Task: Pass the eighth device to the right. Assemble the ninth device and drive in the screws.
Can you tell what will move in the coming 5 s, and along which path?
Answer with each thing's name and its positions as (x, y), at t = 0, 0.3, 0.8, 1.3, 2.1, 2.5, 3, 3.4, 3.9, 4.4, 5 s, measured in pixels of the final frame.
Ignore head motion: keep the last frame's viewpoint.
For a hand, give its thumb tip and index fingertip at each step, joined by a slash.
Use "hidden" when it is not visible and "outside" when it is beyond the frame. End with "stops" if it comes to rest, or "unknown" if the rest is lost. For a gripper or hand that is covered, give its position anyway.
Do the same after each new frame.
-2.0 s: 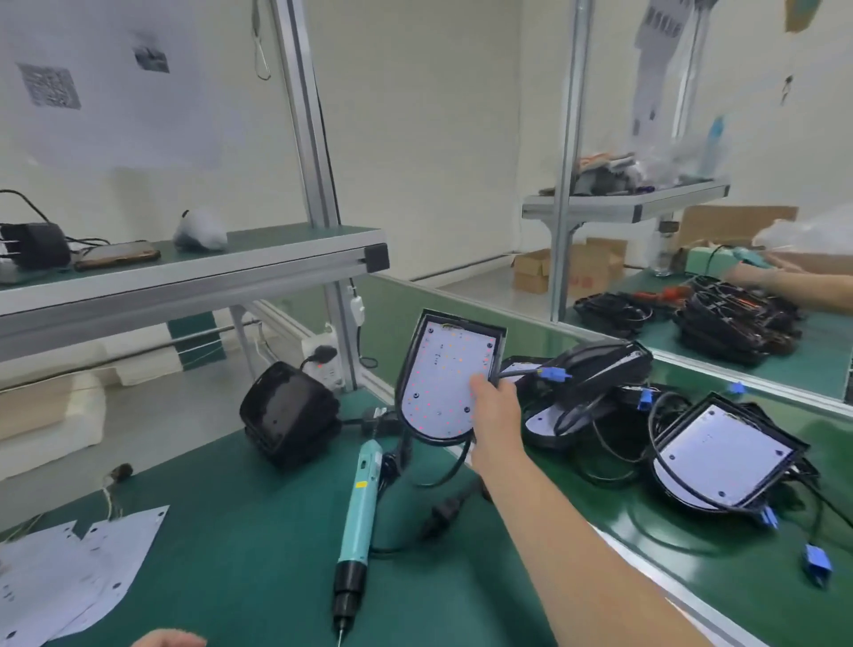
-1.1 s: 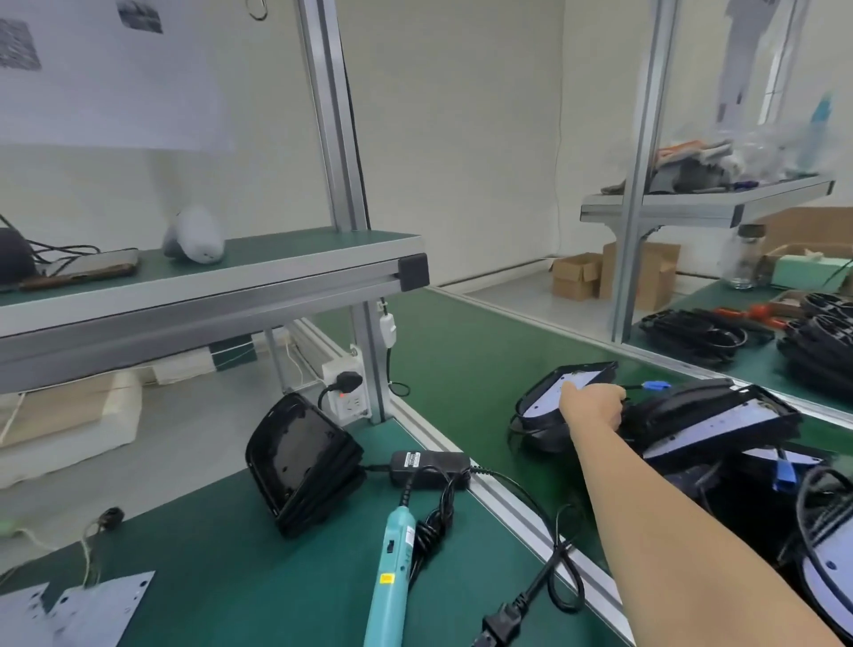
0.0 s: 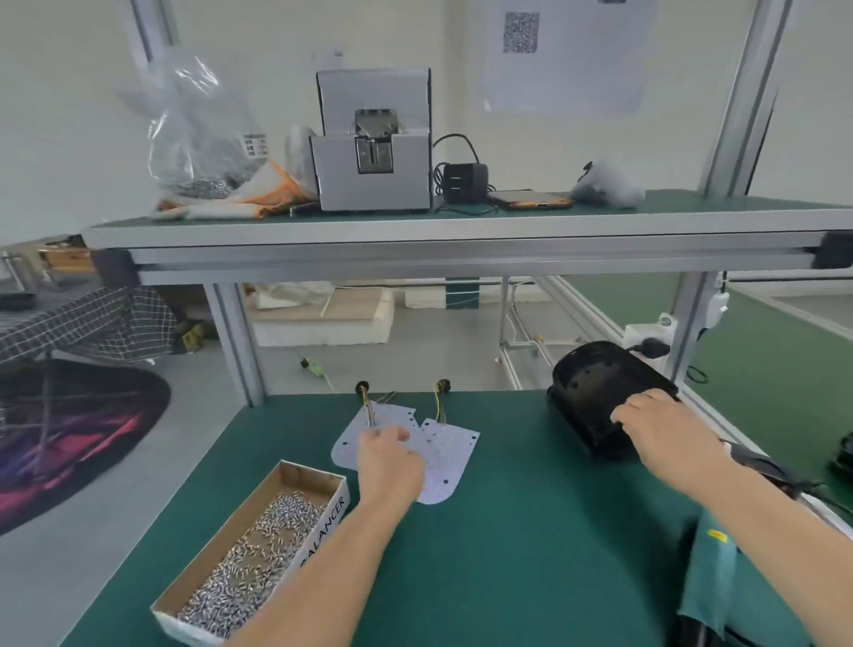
black plastic housing: (606, 384) (608, 382) (577, 370) (458, 544) (465, 556) (465, 556) (465, 556) (465, 556) (476, 540) (477, 458) (428, 399)
white LED board with black cable: (407, 454) (396, 455) (402, 465) (386, 468) (386, 442) (389, 413) (324, 482) (368, 544) (367, 537) (354, 559) (344, 559)
left hand: (403, 452)/(409, 432) (378, 414)/(383, 392) (406, 444)/(381, 428) (381, 436)/(379, 421) (382, 360)/(407, 372) (364, 283)/(369, 280) (384, 341)/(395, 319) (459, 521)/(458, 498) (447, 483)/(433, 481) (451, 432)/(452, 444) (410, 400)/(423, 376)
right hand: (643, 426)/(611, 417) (646, 425)/(619, 419) (627, 425)/(602, 417) (562, 569)/(521, 576) (517, 467)/(529, 408) (460, 460)/(448, 382) (574, 359)/(552, 381) (622, 366)/(598, 391) (609, 377)/(605, 401) (571, 460)/(549, 392) (551, 530)/(537, 469)

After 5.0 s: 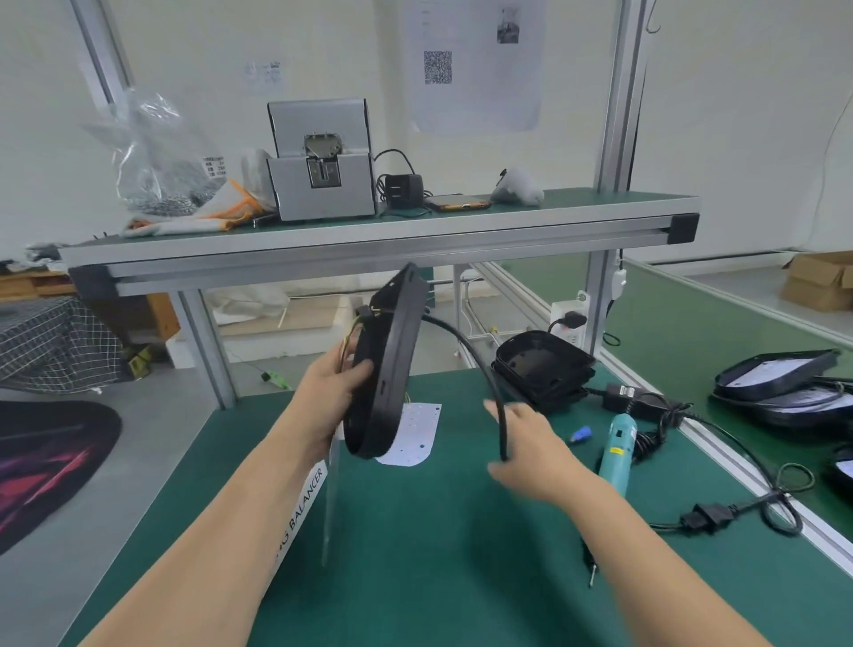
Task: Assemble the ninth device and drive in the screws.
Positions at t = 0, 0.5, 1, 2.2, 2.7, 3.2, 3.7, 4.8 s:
black plastic housing: (386, 363) (438, 401) (459, 419) (447, 419) (460, 418) (460, 416) (451, 416) (401, 452)
white LED board with black cable: (329, 500) (369, 513) (377, 519) (388, 547) (405, 549) (407, 546) (463, 549) (455, 543)
left hand: (373, 370)/(382, 349) (391, 388)/(390, 332) (435, 412)/(450, 413) (433, 399)/(421, 431) (437, 396)/(426, 431) (439, 395)/(422, 428) (441, 404)/(422, 429) (402, 461)/(400, 433)
right hand: (494, 462)/(482, 420) (489, 372)/(465, 368) (501, 372)/(494, 362) (474, 381)/(468, 382) (473, 374)/(482, 363) (467, 378)/(487, 367) (469, 378)/(488, 369) (467, 411)/(495, 404)

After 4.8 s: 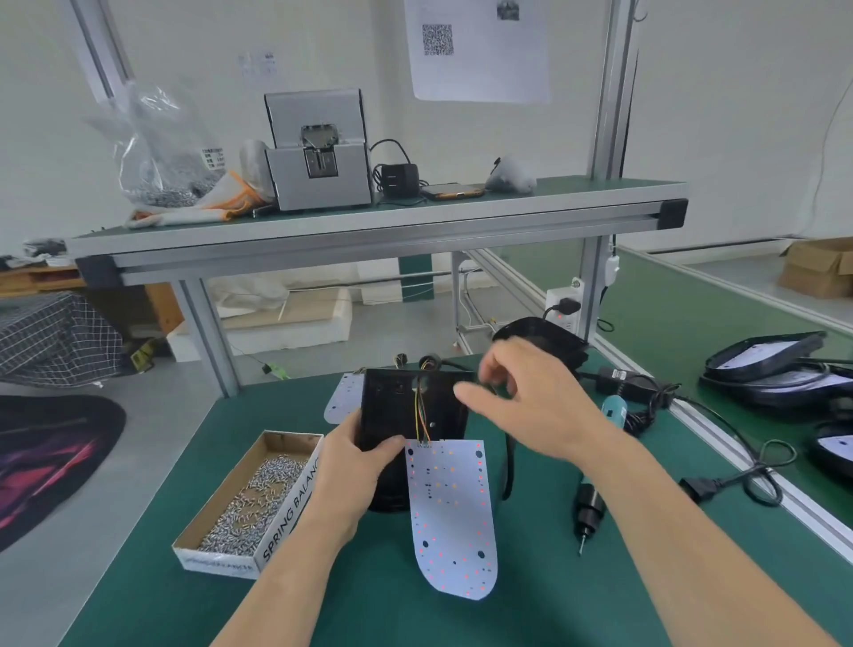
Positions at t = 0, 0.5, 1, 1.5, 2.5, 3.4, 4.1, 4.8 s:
black plastic housing: (400, 430) (392, 452) (432, 477) (431, 480) (428, 473) (399, 488) (421, 524) (416, 521)
white LED board with black cable: (452, 515) (446, 496) (432, 477) (431, 477) (428, 473) hidden hidden hidden
left hand: (401, 439)/(399, 413) (370, 403)/(390, 406) (415, 426)/(417, 420) (419, 433)/(422, 418) (410, 423)/(399, 401) (382, 468)/(368, 450) (420, 454)/(438, 442) (397, 480)/(401, 491)
right hand: (461, 389)/(488, 383) (480, 442)/(470, 423) (465, 424)/(456, 408) (450, 443)/(424, 421) (449, 396)/(448, 393) (454, 447)/(442, 435) (407, 437)/(408, 442) (407, 446)/(408, 429)

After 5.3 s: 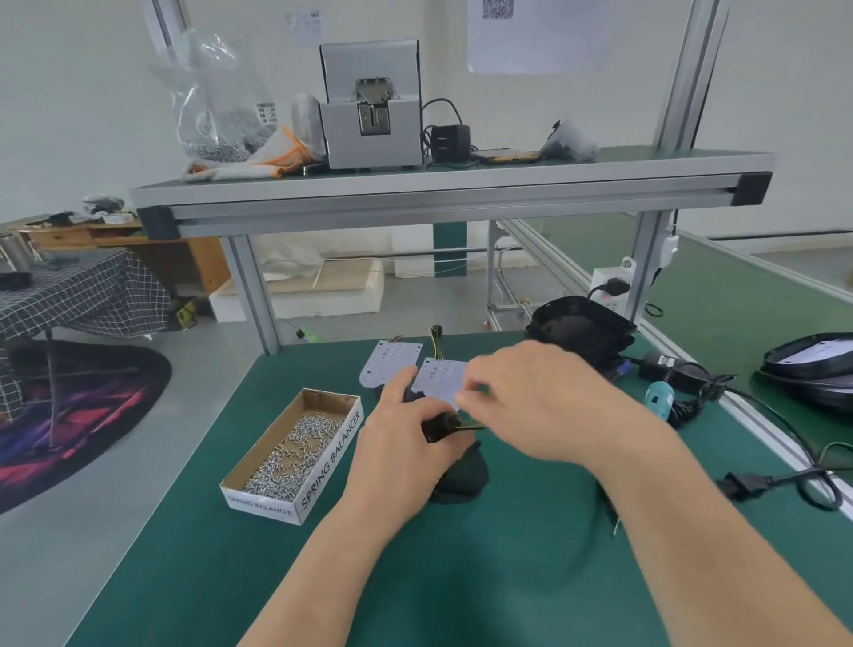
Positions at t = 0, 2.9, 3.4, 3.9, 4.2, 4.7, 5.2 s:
black plastic housing: (456, 467) (387, 434) (404, 445) (436, 453) (445, 477) (457, 488) (470, 490)
white LED board with black cable: hidden hidden hidden (426, 457) (448, 481) (456, 489) (470, 491)
right hand: (458, 384)/(481, 399) (461, 387)/(446, 367) (439, 404)/(437, 374) (460, 415)/(432, 387) (451, 403)/(444, 412) (462, 431)/(456, 428) (482, 434)/(493, 449)

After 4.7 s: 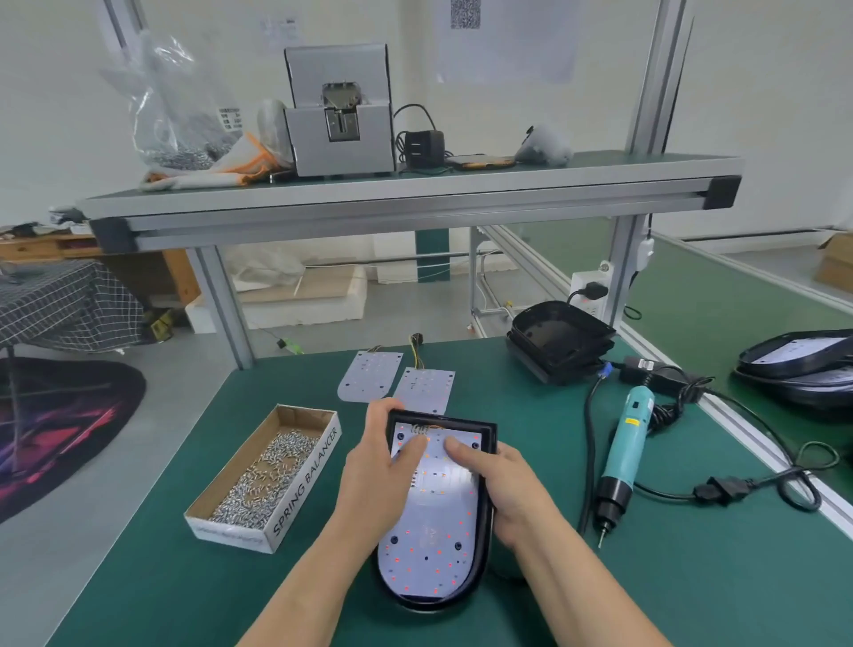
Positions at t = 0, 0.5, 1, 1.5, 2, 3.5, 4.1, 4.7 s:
black plastic housing: (435, 510) (449, 507) stops
white LED board with black cable: (433, 511) (449, 509) (446, 509) (446, 510) (447, 511) (461, 513) stops
teal electric screwdriver: (625, 451) (625, 451) (625, 451) (625, 451) (625, 451) (620, 441) (636, 398) (588, 366)
pinch of small silver screws: hidden hidden hidden (263, 476) (256, 474) (422, 479) (431, 492) (440, 486)
left hand: (418, 433)/(407, 409) (415, 449)/(413, 429) (265, 506)/(279, 490) (265, 478)/(273, 478) (263, 468)/(262, 471) (448, 457)/(433, 450) (453, 462)/(462, 463) (459, 461)/(471, 461)
right hand: (442, 446)/(435, 442) (463, 446)/(474, 461) (460, 452)/(467, 464) (459, 453)/(466, 462) (462, 452)/(465, 458) (605, 444)/(648, 440) (621, 353)/(602, 361) (557, 329)/(571, 346)

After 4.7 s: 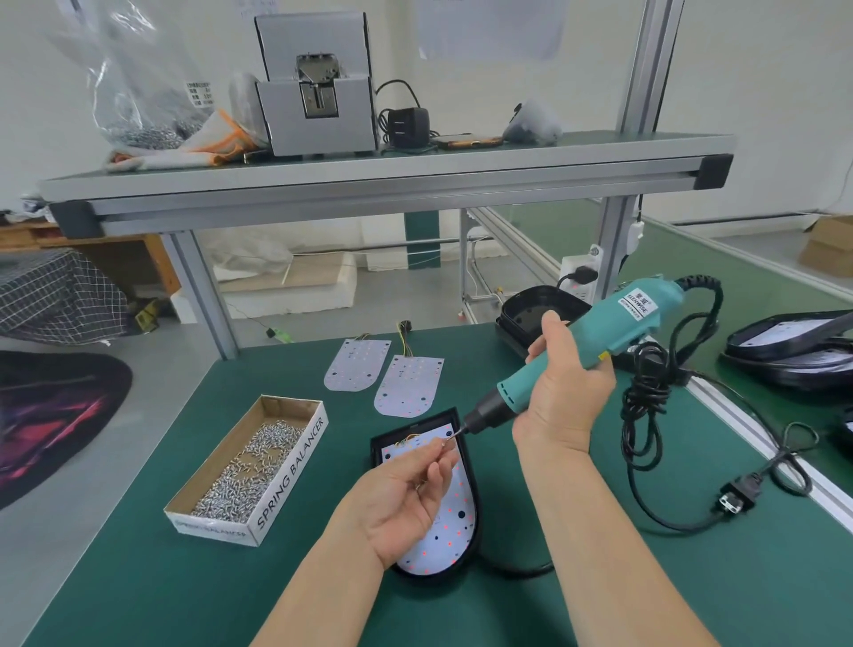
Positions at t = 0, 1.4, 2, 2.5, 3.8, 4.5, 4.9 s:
teal electric screwdriver: (576, 352) (579, 381) (596, 348) (530, 336) (486, 331) (479, 336) (547, 338)
left hand: (446, 450)/(458, 450) (426, 430)/(458, 442) (453, 443)/(448, 436) (461, 446)/(444, 442) (463, 440)/(456, 436) (466, 440)/(456, 436) (455, 448)/(448, 443)
right hand: (545, 314)/(558, 331) (558, 343)/(572, 355) (569, 318)/(583, 331) (500, 318)/(513, 334) (459, 329)/(474, 344) (453, 334)/(470, 351) (512, 318)/(524, 332)

